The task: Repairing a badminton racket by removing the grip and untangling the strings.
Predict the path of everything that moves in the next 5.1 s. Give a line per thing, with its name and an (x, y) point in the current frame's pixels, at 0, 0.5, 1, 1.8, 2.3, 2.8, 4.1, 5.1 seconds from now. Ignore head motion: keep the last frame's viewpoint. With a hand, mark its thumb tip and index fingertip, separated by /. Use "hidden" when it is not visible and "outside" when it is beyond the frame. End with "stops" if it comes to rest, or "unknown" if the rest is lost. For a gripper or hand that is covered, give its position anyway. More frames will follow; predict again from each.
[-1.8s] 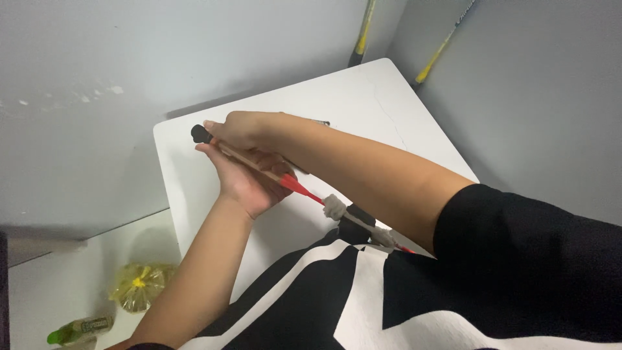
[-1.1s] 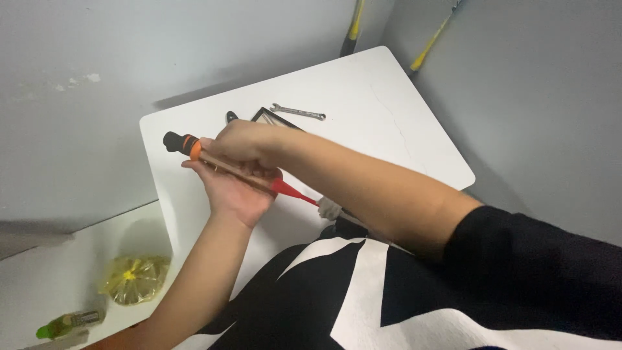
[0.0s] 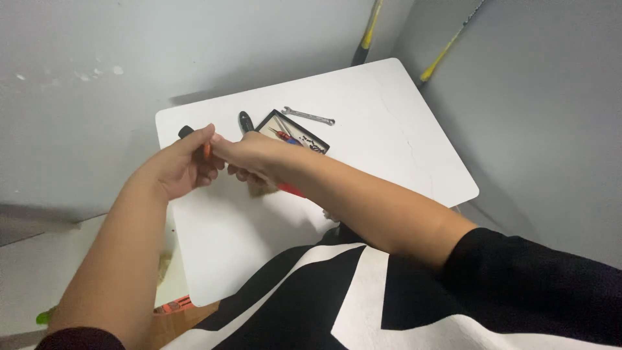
red and white badminton racket: (328, 214) (325, 211) (326, 211) (356, 216) (343, 212) (330, 209) (335, 202) (329, 207)
orange and black rolled grip: (198, 142) (195, 126) (204, 140) (204, 136) (218, 126) (217, 127) (216, 126) (222, 123)
left hand: (212, 125)/(217, 150) (230, 123)/(215, 140) (228, 124)/(209, 138) (214, 98)/(222, 138) (211, 113)/(213, 131) (209, 121)/(215, 131) (214, 99)/(210, 125) (209, 112)/(226, 127)
right hand: (210, 134)/(226, 171) (216, 137)/(229, 165) (208, 137)/(227, 165) (216, 130)/(222, 162) (204, 128)/(229, 162) (203, 121)/(224, 163) (230, 110)/(234, 153) (245, 111)/(231, 148)

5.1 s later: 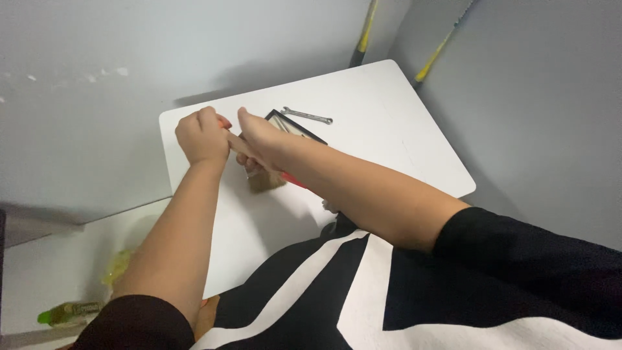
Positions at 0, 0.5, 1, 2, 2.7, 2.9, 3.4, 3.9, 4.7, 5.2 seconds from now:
red and white badminton racket: (328, 205) (329, 201) (331, 201) (365, 224) stops
orange and black rolled grip: (223, 122) (215, 121) (209, 126) (320, 137) (360, 183) (360, 180) (361, 183) (358, 181) (354, 188) (345, 180)
left hand: (209, 112)/(226, 126) (198, 116)/(217, 122) (192, 126)/(208, 125) (306, 123)/(317, 120) (350, 177)/(364, 167) (351, 175)/(363, 164) (356, 176)/(364, 170) (356, 175)/(360, 172) (348, 183)/(349, 181) (336, 177)/(337, 170)
right hand: (246, 110)/(232, 147) (244, 107)/(234, 143) (243, 108)/(231, 147) (322, 140)/(310, 136) (380, 182)/(367, 173) (378, 179)/(368, 170) (375, 183)/(368, 176) (360, 175)/(365, 176) (368, 187)/(358, 184) (349, 189)/(349, 189)

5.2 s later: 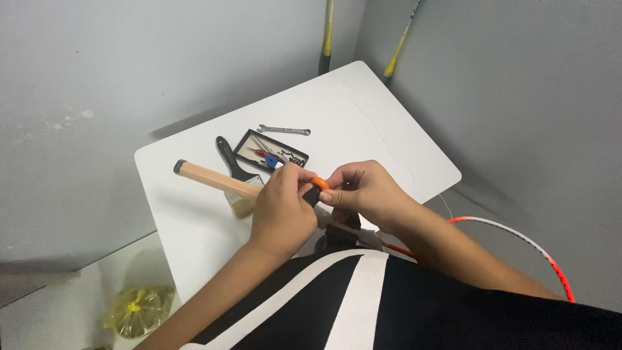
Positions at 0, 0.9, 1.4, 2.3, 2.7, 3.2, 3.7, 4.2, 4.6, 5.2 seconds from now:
red and white badminton racket: (346, 229) (346, 229) (346, 229) (346, 229) (346, 229) (346, 229) (331, 239) (326, 239) (320, 246) (316, 254)
orange and black rolled grip: (317, 189) (325, 179) (320, 180) (325, 167) (323, 172) (335, 163) (372, 188) (405, 194) (404, 179) (406, 170)
left hand: (308, 187)/(307, 180) (321, 182)/(329, 175) (319, 183)/(320, 176) (316, 155)/(316, 159) (313, 159)/(313, 163) (328, 180)/(321, 171) (333, 243)/(302, 244) (321, 244)/(295, 260) (310, 259)/(297, 295) (304, 269)/(300, 304)
right hand: (321, 197)/(323, 196) (330, 181)/(334, 180) (329, 184)/(324, 178) (339, 155)/(341, 140) (319, 183)/(316, 162) (341, 165)/(339, 158) (383, 185)/(386, 185) (407, 199)/(406, 193) (407, 183)/(410, 175) (412, 175)/(416, 170)

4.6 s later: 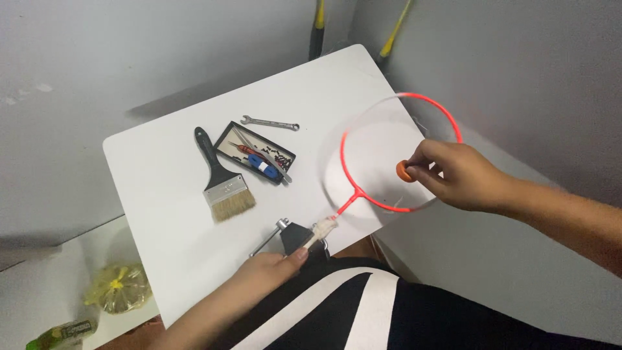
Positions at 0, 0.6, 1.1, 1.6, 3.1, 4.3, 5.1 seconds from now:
red and white badminton racket: (313, 239) (308, 245) (302, 244) (291, 250) (297, 220) stops
orange and black rolled grip: (405, 171) (407, 161) (400, 166) (389, 155) (397, 99) (354, 87) (354, 91)
left hand: (302, 253)/(288, 288) (295, 261)/(290, 296) (292, 261)/(284, 292) (299, 263)/(259, 281) (303, 176)/(304, 196) (306, 181)/(304, 201) (303, 181)/(303, 201)
right hand: (408, 175)/(411, 167) (413, 167)/(418, 161) (407, 167)/(409, 162) (397, 151)/(394, 151) (406, 92)/(406, 95) (362, 83)/(361, 81) (363, 85)/(364, 88)

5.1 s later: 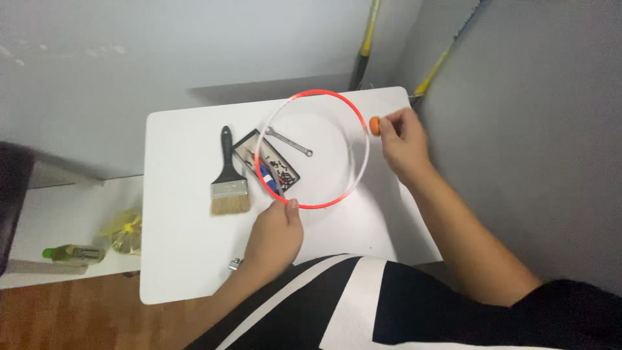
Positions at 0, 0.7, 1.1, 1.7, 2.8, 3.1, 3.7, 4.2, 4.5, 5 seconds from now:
red and white badminton racket: (277, 238) (273, 238) (275, 237) (272, 238) (272, 238) (274, 237) (275, 234) (268, 240) stops
orange and black rolled grip: (375, 126) (357, 145) (365, 165) (349, 178) hidden hidden (291, 196) (251, 175) (251, 144) (288, 164)
left hand: (294, 200)/(290, 217) (291, 199)/(288, 217) (292, 197)/(289, 216) (291, 197)/(288, 216) (291, 196)/(288, 214) (291, 195)/(289, 214) (295, 206)/(279, 176) (262, 178)/(251, 165) (252, 142)/(245, 132) (238, 146)/(247, 150)
right hand: (385, 123)/(385, 126) (362, 145)/(370, 149) (364, 163)/(371, 168) (353, 180)/(359, 181) (343, 179)/(347, 179) (335, 177)/(337, 173) (296, 192)/(297, 191) (298, 204)/(302, 195) (301, 208)/(300, 196) (297, 209)/(293, 192)

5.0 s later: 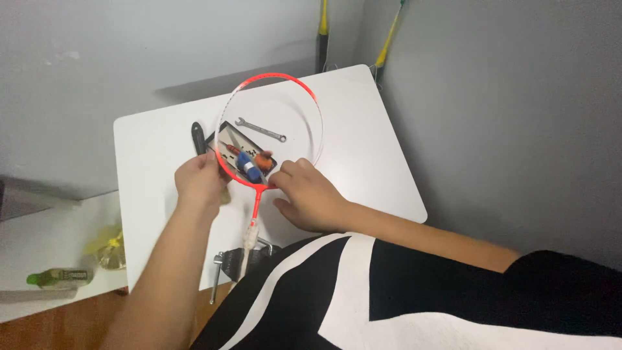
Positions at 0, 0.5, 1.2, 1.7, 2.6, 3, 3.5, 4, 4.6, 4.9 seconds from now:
orange and black rolled grip: (263, 161) (263, 161) (228, 148) (202, 139) (219, 141) (232, 78) (234, 88) (241, 86) (248, 88) (252, 89)
left hand: (215, 153)/(225, 156) (256, 153)/(247, 140) (260, 144)/(256, 138) (206, 135)/(202, 130) (207, 128)/(206, 127) (227, 71)/(223, 68) (229, 76)/(229, 80) (230, 70)/(229, 73) (257, 93)/(245, 89) (250, 85)/(244, 86)
right hand: (276, 204)/(271, 188) (285, 211)/(269, 191) (289, 208)/(270, 188) (289, 206)/(271, 192) (286, 202)/(271, 193) (291, 199)/(274, 190) (292, 200)/(276, 192) (294, 198)/(277, 189) (295, 200)/(275, 188) (301, 201)/(275, 186)

